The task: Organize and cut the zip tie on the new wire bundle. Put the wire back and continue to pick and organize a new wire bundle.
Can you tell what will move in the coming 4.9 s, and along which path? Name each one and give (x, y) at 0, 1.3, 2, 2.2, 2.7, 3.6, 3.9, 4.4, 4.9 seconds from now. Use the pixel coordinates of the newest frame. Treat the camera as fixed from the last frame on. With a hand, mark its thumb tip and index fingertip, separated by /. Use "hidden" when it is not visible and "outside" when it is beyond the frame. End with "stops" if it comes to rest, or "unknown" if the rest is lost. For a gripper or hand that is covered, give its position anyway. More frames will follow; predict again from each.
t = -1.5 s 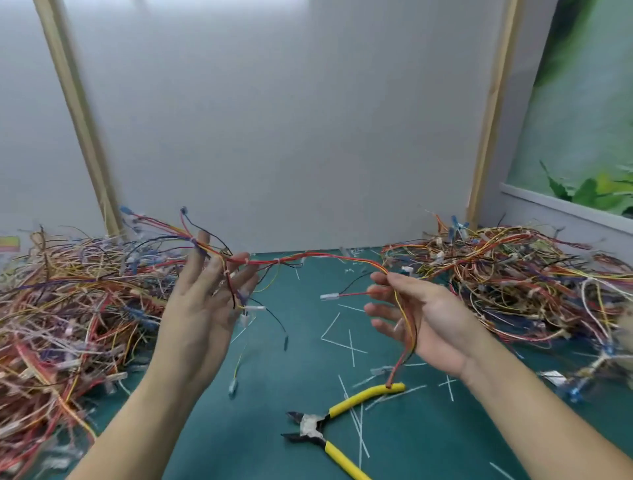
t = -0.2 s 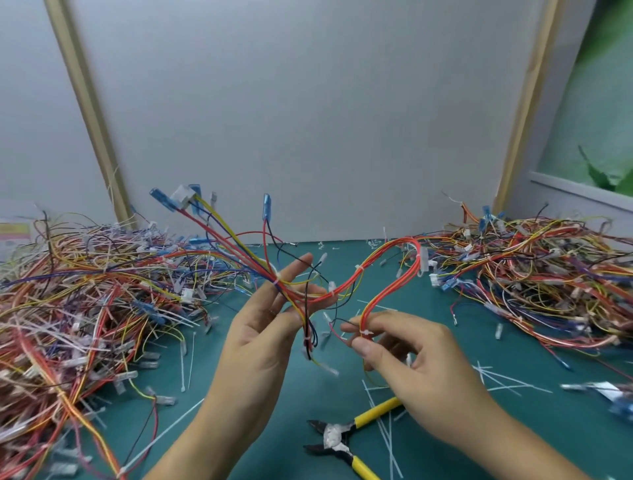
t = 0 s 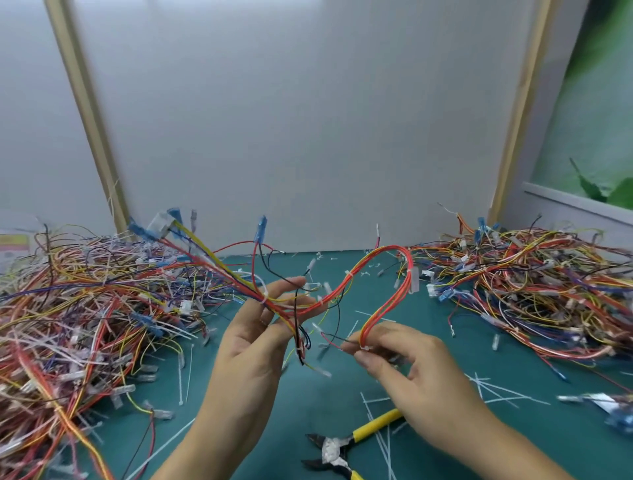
red and yellow wire bundle: (331, 295) (349, 327) (501, 170) hidden hidden hidden hidden hidden hidden
red and yellow wire bundle: hidden hidden hidden hidden hidden outside outside (152, 132) (333, 234)
left hand: (295, 330)/(303, 285) (353, 313)/(361, 326) (368, 345)/(374, 347) (297, 306)/(288, 330) outside outside outside/(14, 218) (131, 120)/(153, 136) (286, 244)/(267, 257)
right hand: (357, 353)/(342, 351) (348, 345)/(355, 314) (488, 181)/(513, 187) (464, 192)/(502, 173) (51, 326)/(79, 334) outside outside (211, 143)/(201, 139) (327, 223)/(329, 227)

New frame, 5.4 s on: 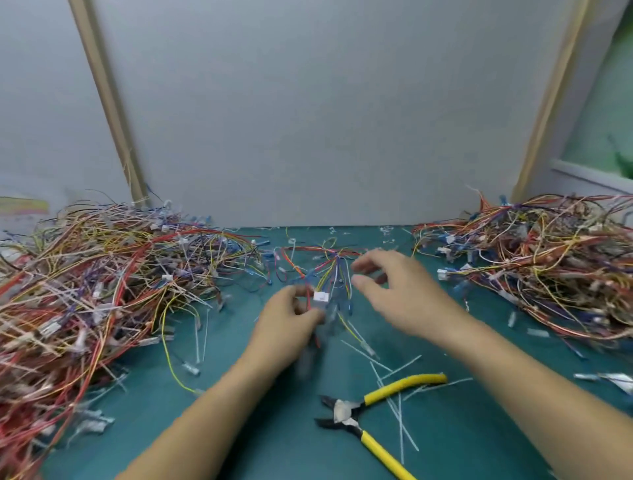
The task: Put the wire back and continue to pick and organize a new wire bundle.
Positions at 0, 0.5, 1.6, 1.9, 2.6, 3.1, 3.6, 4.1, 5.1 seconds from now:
red and yellow wire bundle: (312, 265) (312, 266) (313, 265) (314, 266) (343, 278) (312, 272) (369, 285) (374, 291) (367, 313)
yellow-handled cutting pliers: (363, 416) (363, 416) (360, 407) (357, 362) (417, 312) (353, 451) stops
left hand: (322, 314)/(319, 301) (295, 285)/(303, 291) (296, 277)/(303, 270) (307, 290)/(305, 262) (347, 299)/(355, 301) (315, 275)/(323, 285) (380, 319)/(365, 319) (373, 316)/(373, 328) (361, 285)/(355, 308)
right hand: (352, 274)/(346, 269) (346, 471)/(344, 386) (359, 426)/(364, 376) (352, 367)/(348, 353) (387, 323)/(382, 319) (337, 479)/(322, 413) (376, 314)/(384, 342) (381, 325)/(398, 342) (360, 322)/(364, 333)

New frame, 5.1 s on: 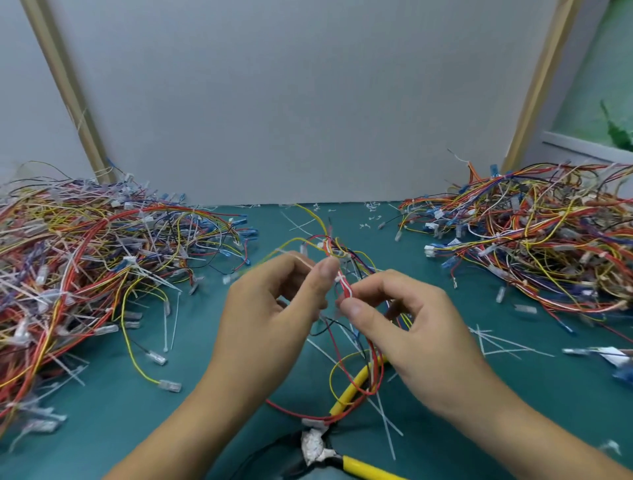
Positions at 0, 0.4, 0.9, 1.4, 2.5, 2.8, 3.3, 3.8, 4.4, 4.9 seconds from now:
red and yellow wire bundle: (346, 292) (364, 306) (373, 305) (379, 294) (353, 273) (313, 298) (322, 302) (315, 304) (325, 311) (324, 316)
left hand: (339, 260)/(333, 286) (345, 282)/(346, 309) (356, 294)/(339, 322) (333, 272)/(339, 313) (318, 251)/(338, 270) (329, 278)/(337, 273) (338, 275)/(355, 276) (338, 271)/(350, 280) (347, 305)/(349, 311) (340, 301)/(337, 313)
right hand: (339, 302)/(343, 315) (351, 290)/(350, 302) (370, 322)/(358, 327) (380, 299)/(392, 309) (377, 299)/(380, 320) (333, 345)/(342, 356) (354, 295)/(338, 279) (351, 299)/(358, 311) (352, 309)/(364, 325) (355, 307)/(369, 327)

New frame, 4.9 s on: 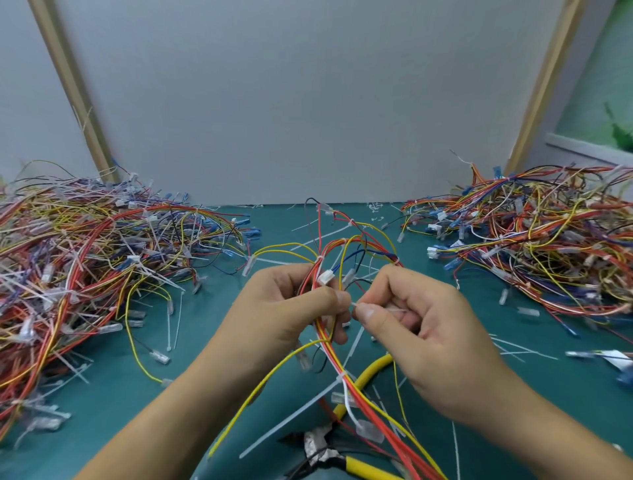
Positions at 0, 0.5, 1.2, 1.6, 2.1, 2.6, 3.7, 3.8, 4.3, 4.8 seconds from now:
red and yellow wire bundle: (328, 317) (317, 296) (363, 296) (364, 298) (378, 309) (367, 320) (379, 320) (382, 320) (390, 323) (370, 326)
left hand: (344, 302)/(341, 314) (337, 272)/(342, 267) (348, 271)/(354, 283) (351, 277)/(350, 297) (343, 282)/(349, 307) (340, 285)/(356, 271) (355, 295)/(356, 299) (357, 298)/(358, 302) (362, 306)/(343, 322) (325, 264)/(316, 241)
right hand: (359, 308)/(373, 328) (383, 281)/(375, 273) (359, 287)/(367, 293) (362, 298)/(349, 300) (371, 303)/(374, 314) (357, 327)/(368, 340) (366, 300)/(365, 322) (367, 313)/(367, 326) (370, 313)/(374, 329) (360, 321)/(371, 334)

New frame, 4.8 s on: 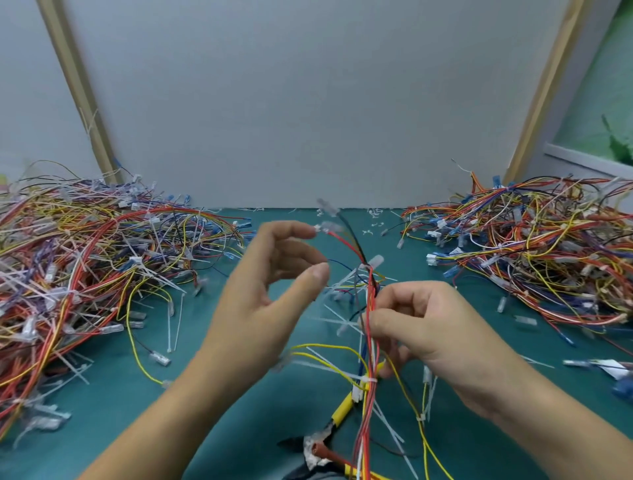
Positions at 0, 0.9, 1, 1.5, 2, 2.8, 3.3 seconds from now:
red and yellow wire bundle: (371, 332) (369, 339) (375, 338) (371, 343) (377, 355) (357, 324) (396, 313)
left hand: (327, 269)/(319, 246) (348, 286)/(346, 299) (349, 288)/(348, 299) (355, 301)/(359, 300) (361, 309)/(319, 337) (359, 294)/(361, 292) (417, 316)/(456, 255)
right hand: (361, 326)/(372, 340) (399, 266)/(381, 297) (396, 258)/(396, 327) (361, 313)/(363, 308) (368, 321)/(379, 329) (389, 262)/(377, 305) (394, 279)/(392, 262)

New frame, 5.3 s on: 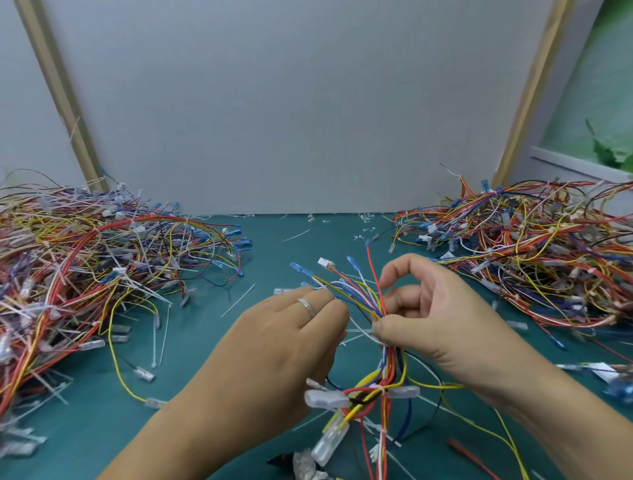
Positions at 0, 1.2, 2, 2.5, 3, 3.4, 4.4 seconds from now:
red and yellow wire bundle: (384, 351) (330, 305) (319, 287) (289, 299) (280, 294) (271, 294) (308, 290)
yellow-handled cutting pliers: (321, 461) (321, 461) (321, 461) (332, 473) (389, 311) (402, 289) (376, 340)
left hand: (326, 358)/(335, 331) (346, 296)/(346, 306) (344, 302)/(337, 317) (281, 306)/(296, 278) (296, 295)/(282, 298) (310, 323)/(279, 340) (307, 282)/(307, 279)
right hand: (375, 337)/(376, 289) (333, 212)/(327, 213) (303, 228)/(304, 264) outside/(313, 434) (396, 284)/(356, 298) (404, 265)/(367, 296) (361, 342)/(359, 347)

